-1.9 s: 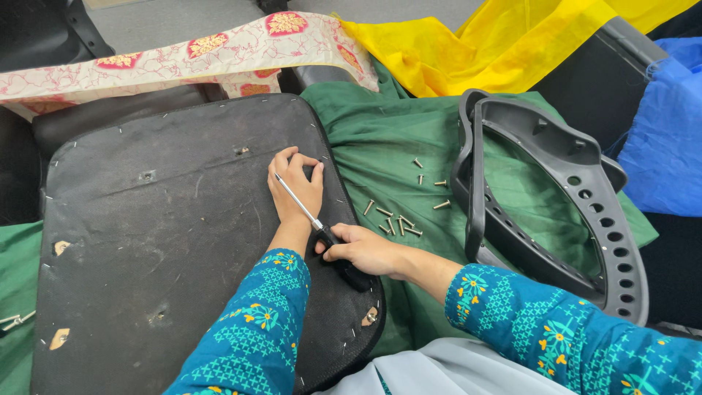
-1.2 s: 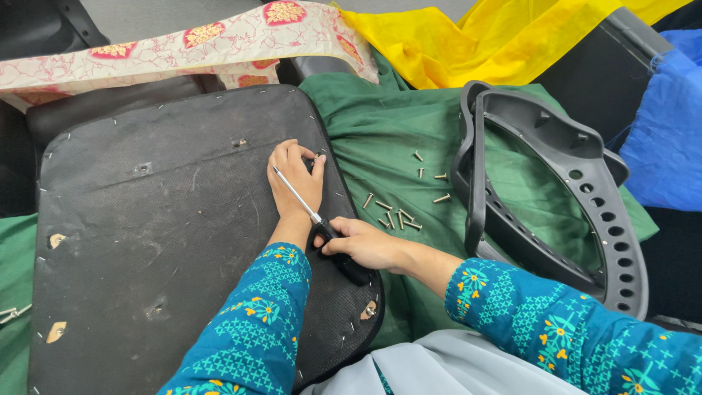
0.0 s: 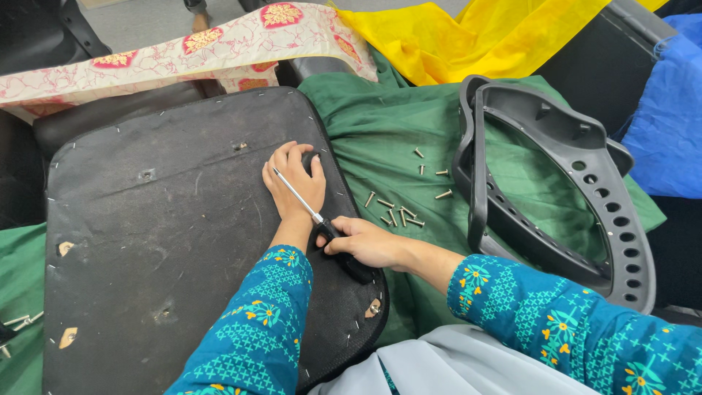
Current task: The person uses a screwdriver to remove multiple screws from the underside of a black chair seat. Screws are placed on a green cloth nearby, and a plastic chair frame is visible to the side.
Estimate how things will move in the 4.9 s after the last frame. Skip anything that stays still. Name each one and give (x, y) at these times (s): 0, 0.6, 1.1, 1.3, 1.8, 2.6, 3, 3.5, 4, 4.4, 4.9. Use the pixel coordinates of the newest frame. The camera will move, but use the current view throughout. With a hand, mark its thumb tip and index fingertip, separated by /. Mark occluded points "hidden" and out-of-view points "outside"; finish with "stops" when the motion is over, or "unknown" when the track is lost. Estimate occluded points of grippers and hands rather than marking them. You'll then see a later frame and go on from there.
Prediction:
black-handled screwdriver: (324, 225) (323, 224) (349, 202) (394, 183) (424, 183) (433, 177) (440, 177) (395, 162) (299, 222) (285, 229) (306, 229)
silver screw: (443, 194) (443, 194) (443, 194) (443, 194) hidden hidden hidden hidden (267, 286) (251, 290) (246, 295)
left hand: (318, 158)/(309, 151) (318, 160)/(313, 158) (322, 171)/(311, 149) (322, 180)/(309, 155) (307, 220)/(275, 193) (236, 268)/(204, 255) (272, 269)/(246, 262) (272, 268)/(253, 258) (252, 277)/(242, 258) (268, 273)/(259, 255) (265, 271)/(258, 265)
right hand: (327, 249)/(319, 245) (329, 249)/(320, 246) (348, 221)/(338, 222) (381, 198)/(379, 197) (428, 195)/(436, 186) (434, 187)/(439, 180) (438, 192)/(443, 182) (383, 182)/(387, 174) (278, 255)/(294, 241) (265, 256)/(281, 245) (281, 240)/(288, 249)

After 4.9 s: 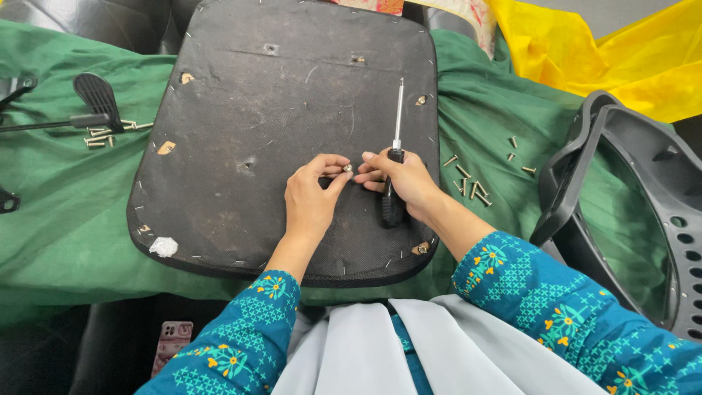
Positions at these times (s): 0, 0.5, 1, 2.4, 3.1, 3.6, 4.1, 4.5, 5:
black-handled screwdriver: (396, 154) (395, 157) (396, 162) (396, 165) (395, 166) (395, 165) (395, 167) (395, 166) (393, 173)
left hand: (349, 172)/(344, 164) (352, 177)/(348, 170) (356, 176)/(348, 172) (357, 178)/(358, 162) (356, 179)/(357, 159) (360, 173)/(348, 155) (353, 179)/(357, 163) (358, 174)/(345, 155) (358, 176)/(351, 159)
right hand: (370, 154)/(371, 166) (369, 158)/(373, 167) (375, 164)/(378, 173) (374, 169)/(379, 176) (374, 169)/(379, 177) (374, 170)/(378, 178) (373, 171)/(379, 178) (373, 171)/(379, 178) (376, 179)/(382, 173)

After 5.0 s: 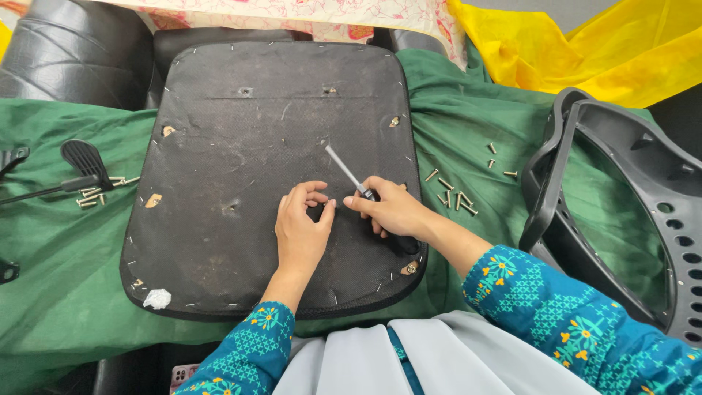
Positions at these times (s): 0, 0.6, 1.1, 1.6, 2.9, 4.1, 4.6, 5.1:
black-handled screwdriver: (367, 195) (365, 163) (353, 165) (345, 170) (345, 174) stops
left hand: (333, 204)/(324, 188) (332, 208)/(322, 191) (332, 210)/(326, 199) (332, 209)/(327, 203) (334, 212)/(332, 204) (336, 210)/(331, 205) (334, 211)/(333, 205) (332, 213)/(327, 201)
right hand: (351, 205)/(358, 197) (384, 186)/(367, 149) (378, 184)/(361, 144) (334, 161)/(335, 112) (328, 154)/(337, 134) (327, 157)/(329, 127) (324, 155)/(327, 126) (334, 144)/(338, 120)

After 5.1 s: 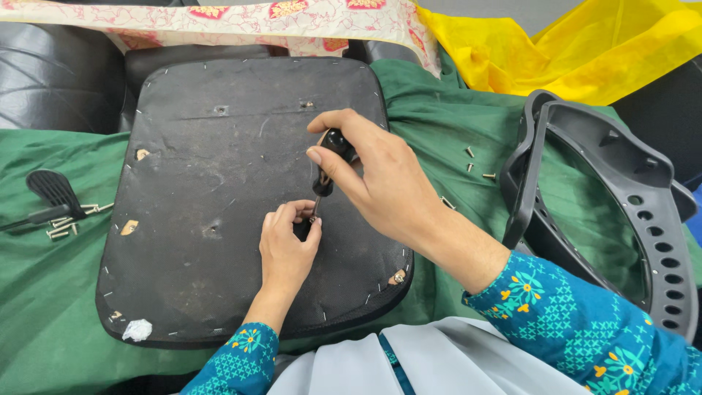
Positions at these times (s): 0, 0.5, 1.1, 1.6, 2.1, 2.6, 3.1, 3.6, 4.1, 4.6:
right hand: (315, 152)/(317, 128) (323, 148)/(327, 125) (316, 154)/(318, 131) (314, 174)/(310, 149) (322, 190)/(309, 169) (322, 169)/(321, 143) (327, 163)/(330, 139) (323, 166)/(322, 144) (318, 162)/(300, 138) (324, 154)/(309, 138)

